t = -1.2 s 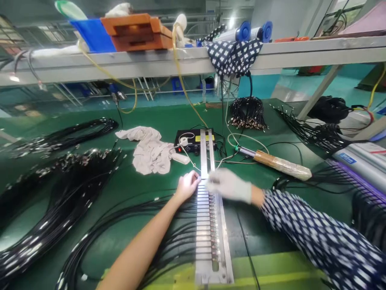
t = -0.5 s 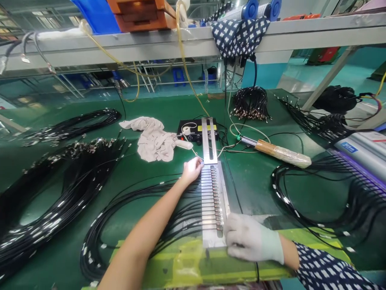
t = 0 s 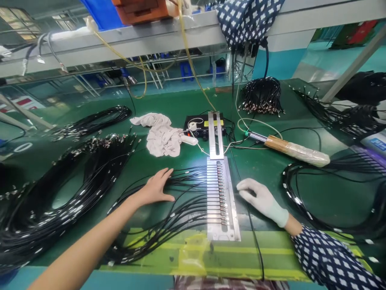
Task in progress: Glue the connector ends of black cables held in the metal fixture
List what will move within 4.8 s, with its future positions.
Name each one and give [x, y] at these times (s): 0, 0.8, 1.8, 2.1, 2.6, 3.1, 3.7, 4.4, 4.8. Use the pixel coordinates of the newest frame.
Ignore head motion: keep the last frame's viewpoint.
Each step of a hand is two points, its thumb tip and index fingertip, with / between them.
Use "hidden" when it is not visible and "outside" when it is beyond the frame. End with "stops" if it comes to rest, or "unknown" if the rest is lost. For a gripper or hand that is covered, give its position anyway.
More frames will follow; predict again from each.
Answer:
bundle of black cables with metal connectors: [156, 211] [150, 205] [157, 197] [157, 195] [164, 196] [172, 194] [161, 198] [169, 196] [171, 189]
left hand: [174, 199]/[173, 170] [164, 179]/[162, 181] [161, 172]/[159, 173] [201, 187]/[201, 185] [203, 182]/[199, 185] [201, 175]/[193, 185] [190, 223]/[187, 219] [199, 206]/[189, 216] [185, 190]/[177, 199]
right hand: [243, 192]/[241, 193] [233, 198]/[234, 196] [231, 200]/[229, 182] [231, 200]/[229, 183] [231, 197]/[228, 184] [231, 198]/[229, 184] [232, 198]/[229, 185] [231, 200]/[227, 189] [231, 200]/[227, 188]

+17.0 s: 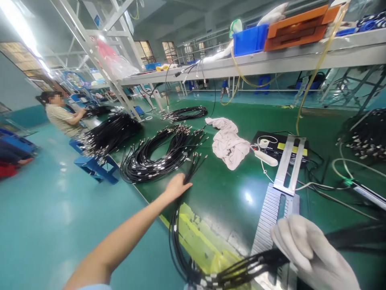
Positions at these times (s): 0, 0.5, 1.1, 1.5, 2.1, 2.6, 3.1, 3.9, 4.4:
bundle of black cables with metal connectors: [190, 250] [190, 199] [208, 217] [208, 202] [212, 219] [210, 213] [222, 208] [229, 204] [230, 205]
left hand: [189, 185]/[181, 183] [190, 156]/[188, 164] [252, 199]/[241, 195] [260, 206]/[257, 197] [255, 219]/[243, 217] [253, 216]/[253, 217] [262, 210]/[260, 212] [264, 204]/[268, 207] [264, 204]/[269, 208]

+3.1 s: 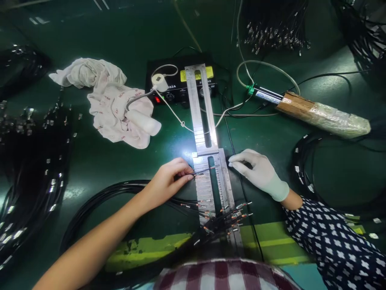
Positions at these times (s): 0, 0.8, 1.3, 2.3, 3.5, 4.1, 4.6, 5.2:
bundle of black cables with metal connectors: [133, 234] [142, 219] [144, 217] [137, 231] [142, 226] [134, 242] [141, 232] [145, 228]
left hand: [192, 177]/[192, 179] [192, 167]/[199, 165] [192, 168]/[200, 166] [194, 175]/[197, 176] [184, 171]/[196, 165] [191, 192]/[191, 195] [201, 171]/[207, 169] [189, 175]/[204, 165]
right hand: [233, 163]/[229, 163] [232, 163]/[228, 164] [232, 163]/[228, 163] [232, 163]/[228, 164] [231, 163]/[227, 163] [235, 172]/[230, 172] stops

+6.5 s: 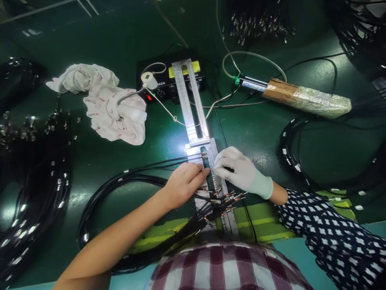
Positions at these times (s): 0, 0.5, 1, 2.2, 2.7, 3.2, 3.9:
left hand: [202, 176]/[209, 171] [187, 168]/[195, 165] [189, 168]/[197, 161] [186, 176]/[195, 166] [184, 172]/[189, 172] [186, 172]/[192, 167] [183, 177]/[192, 169]
right hand: [215, 169]/[217, 173] [222, 158]/[216, 151] [220, 159]/[215, 154] [222, 158]/[217, 158] [225, 163]/[220, 161] stops

